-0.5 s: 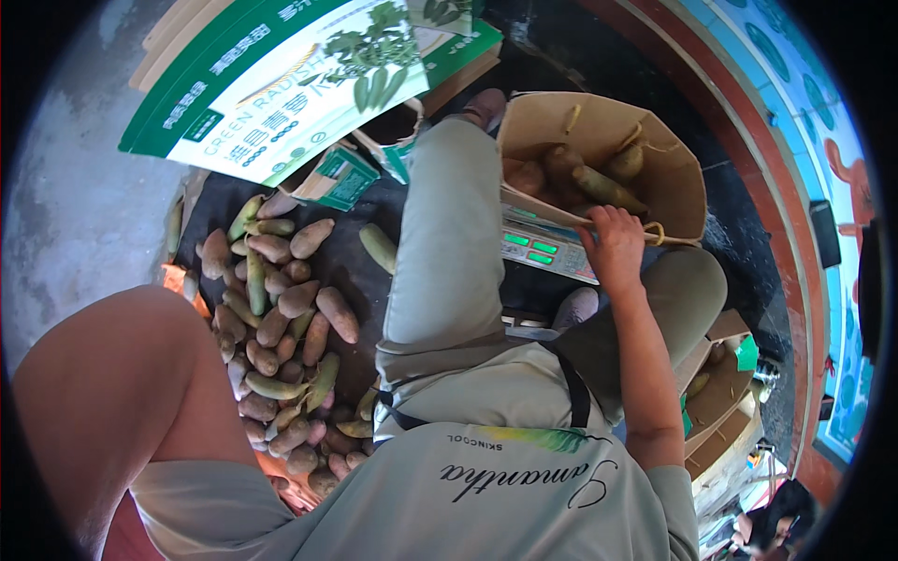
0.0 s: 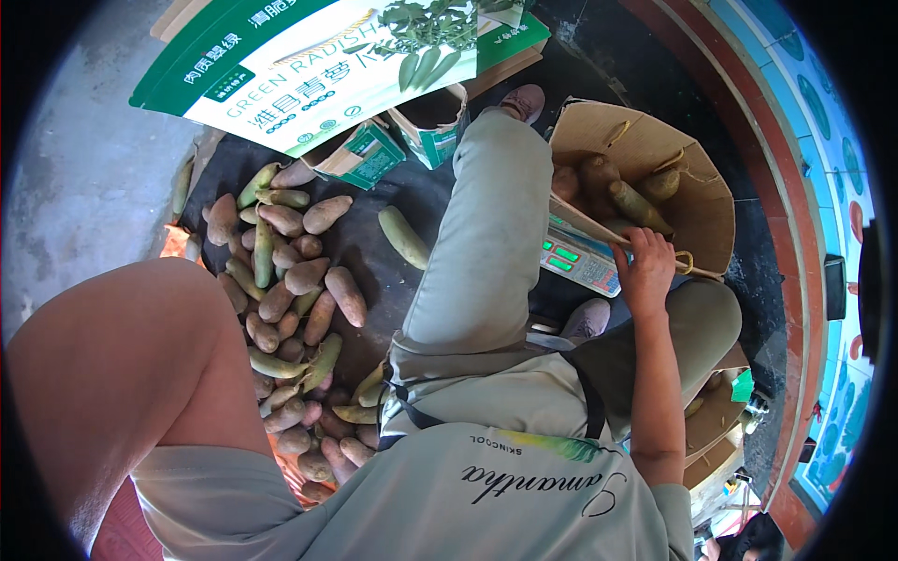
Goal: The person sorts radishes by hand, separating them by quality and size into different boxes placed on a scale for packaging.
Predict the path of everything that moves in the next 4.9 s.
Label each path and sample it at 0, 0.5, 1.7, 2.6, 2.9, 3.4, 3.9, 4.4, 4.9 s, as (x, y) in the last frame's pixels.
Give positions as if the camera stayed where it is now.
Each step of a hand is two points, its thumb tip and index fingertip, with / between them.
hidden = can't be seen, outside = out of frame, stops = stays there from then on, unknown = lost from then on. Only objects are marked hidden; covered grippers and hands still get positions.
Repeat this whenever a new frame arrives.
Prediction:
thick pink radish: (345, 296) (345, 296) (359, 283) (553, 107) (605, 180) (577, 205) stops

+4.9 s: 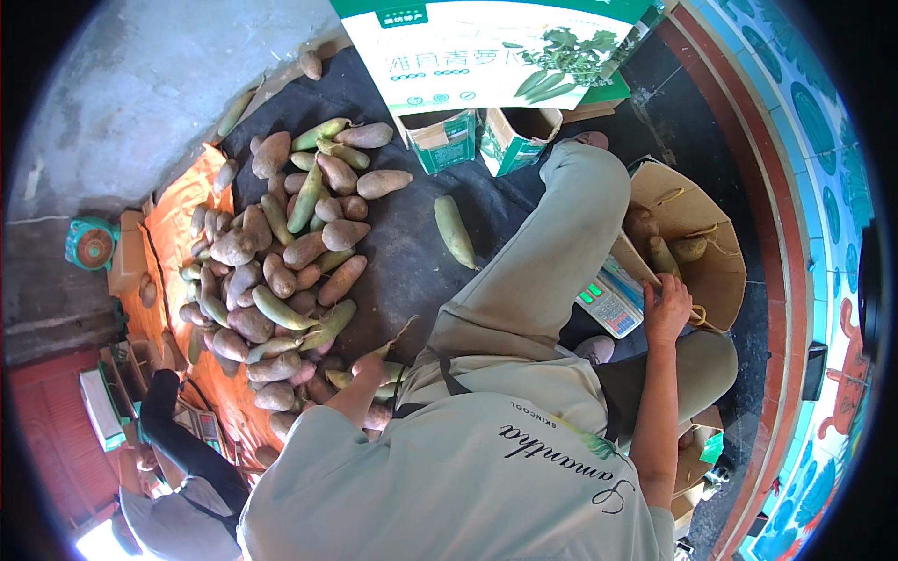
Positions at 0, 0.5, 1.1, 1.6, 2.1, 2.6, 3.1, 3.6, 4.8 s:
green radish with a long root: (370, 360) (389, 218) (634, 184) (632, 207) stops
large pale green radish: (453, 231) (453, 231) (453, 231) (453, 231) (453, 231) (454, 231) hidden hidden (662, 190)
left hand: (385, 378)/(377, 368) (397, 241)/(375, 235) (665, 207)/(681, 173) (563, 137)/(566, 120) (440, 228)/(433, 217) (441, 242)/(444, 208) (425, 233)/(442, 215) (408, 271)/(410, 248) (627, 215)/(630, 168)
right hand: (652, 285)/(662, 279) (642, 287)/(655, 283) (640, 286)/(651, 284) (640, 288)/(651, 286) (641, 289)/(654, 283) (638, 298)/(654, 286) (635, 299)/(653, 286) (636, 296)/(654, 284) (632, 285)/(644, 283)

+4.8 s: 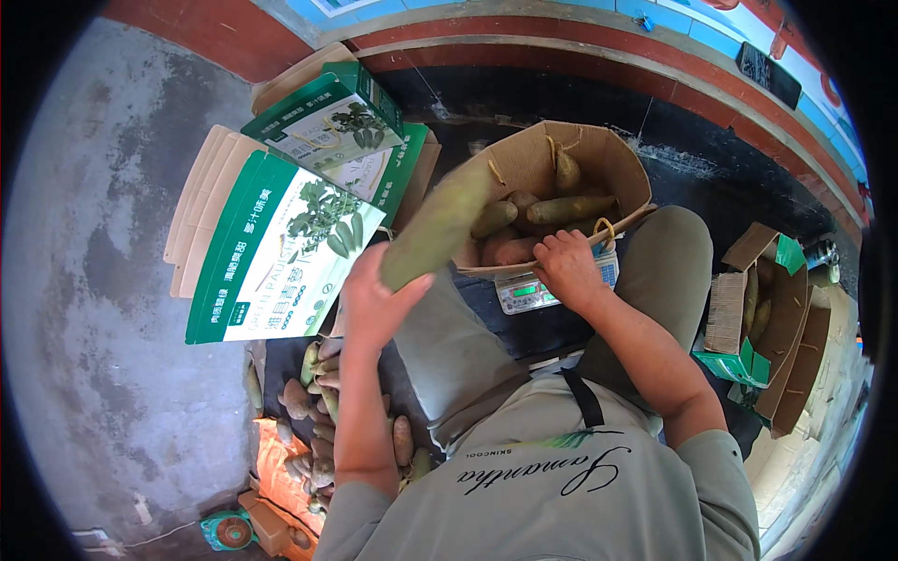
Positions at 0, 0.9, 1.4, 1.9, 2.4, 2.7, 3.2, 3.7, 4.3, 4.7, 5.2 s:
large pale green radish: (436, 224) (537, 237) stops
left hand: (428, 281)/(399, 250) (378, 329)/(373, 322) (409, 365)/(406, 363) (431, 390)/(430, 388) (444, 416)/(441, 414) (449, 413)/(442, 409) (463, 428)/(460, 419) (467, 435)/(466, 426) (476, 415)/(476, 411) stops
right hand: (542, 272)/(547, 261) (542, 273)/(547, 262) (546, 258)/(552, 249) (565, 230)/(574, 231) (561, 233)/(570, 233) (562, 234)/(571, 234) (554, 244)/(560, 241) (546, 249)/(555, 248) (559, 242)/(565, 242) (562, 238)/(569, 239) (565, 237)/(571, 238)

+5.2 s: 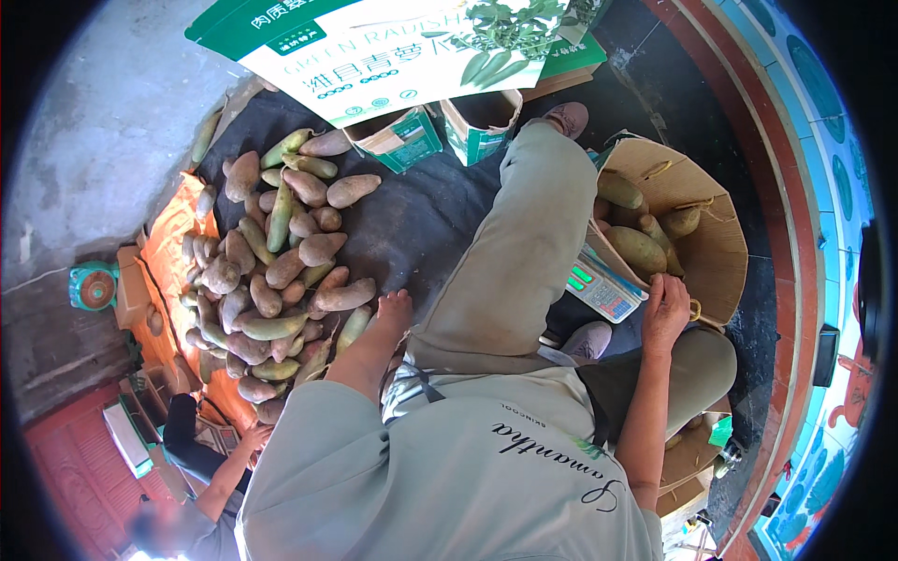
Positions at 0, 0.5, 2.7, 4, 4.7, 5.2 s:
brownish tapered radish: (345, 295) (348, 292) hidden hidden (503, 122) (674, 228)
left hand: (407, 312)/(407, 307) (361, 297)/(358, 271) (370, 280)/(371, 277) (387, 263)/(377, 268) (486, 162)/(459, 130) (683, 237)/(674, 208)
right hand: (662, 276)/(661, 281) (663, 276)/(661, 282) (640, 272)/(644, 282) (683, 286)/(685, 290) (698, 288)/(698, 292) (739, 320)/(734, 318)

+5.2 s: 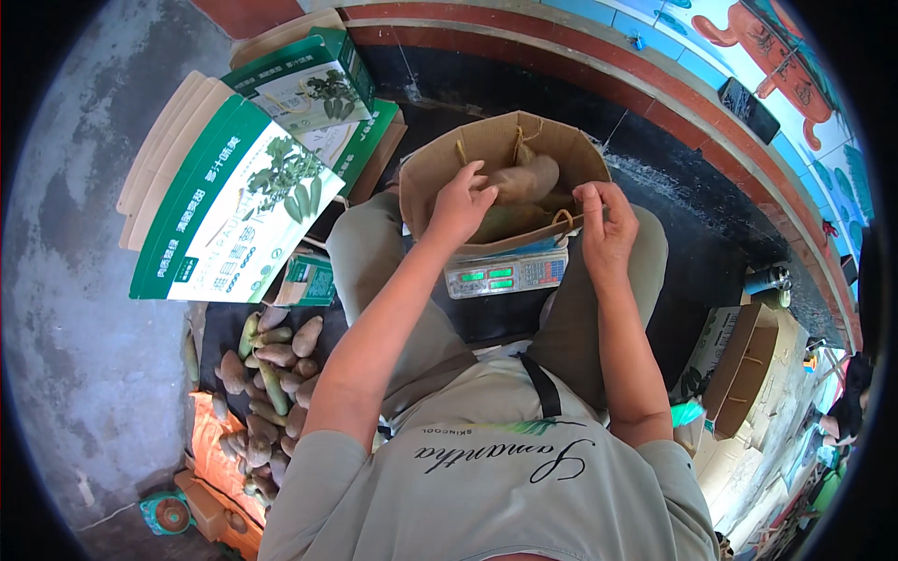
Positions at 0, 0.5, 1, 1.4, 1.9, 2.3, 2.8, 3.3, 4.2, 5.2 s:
open cardboard box with yellow rope handles: (502, 182) (509, 180) (495, 179) (489, 180) (495, 196) (616, 231) (691, 359) stops
green and white printed radish carton: hidden hidden hidden hidden hidden hidden (719, 547) (719, 547) (776, 339) (499, 160)
brownish tapered radish: (521, 181) (545, 179) (545, 179) (545, 179) (545, 179) (545, 179) (545, 179) (545, 179) hidden hidden
left hand: (501, 186)/(487, 172) (480, 259)/(471, 236) (462, 256)/(460, 245) (455, 248)/(455, 241) (463, 249)/(461, 243) (564, 217)/(561, 211) (577, 203)/(585, 196) (492, 171)/(496, 164) (471, 177)/(471, 170) (307, 281)/(306, 277)
right hand: (594, 191)/(591, 194) (616, 160)/(615, 164) (549, 134)/(554, 120) (531, 134)/(536, 130) (558, 156)/(556, 156) (675, 266)/(680, 267) (689, 414)/(689, 422) (716, 414)/(721, 415) (797, 383)/(806, 380) (612, 170)/(610, 162)

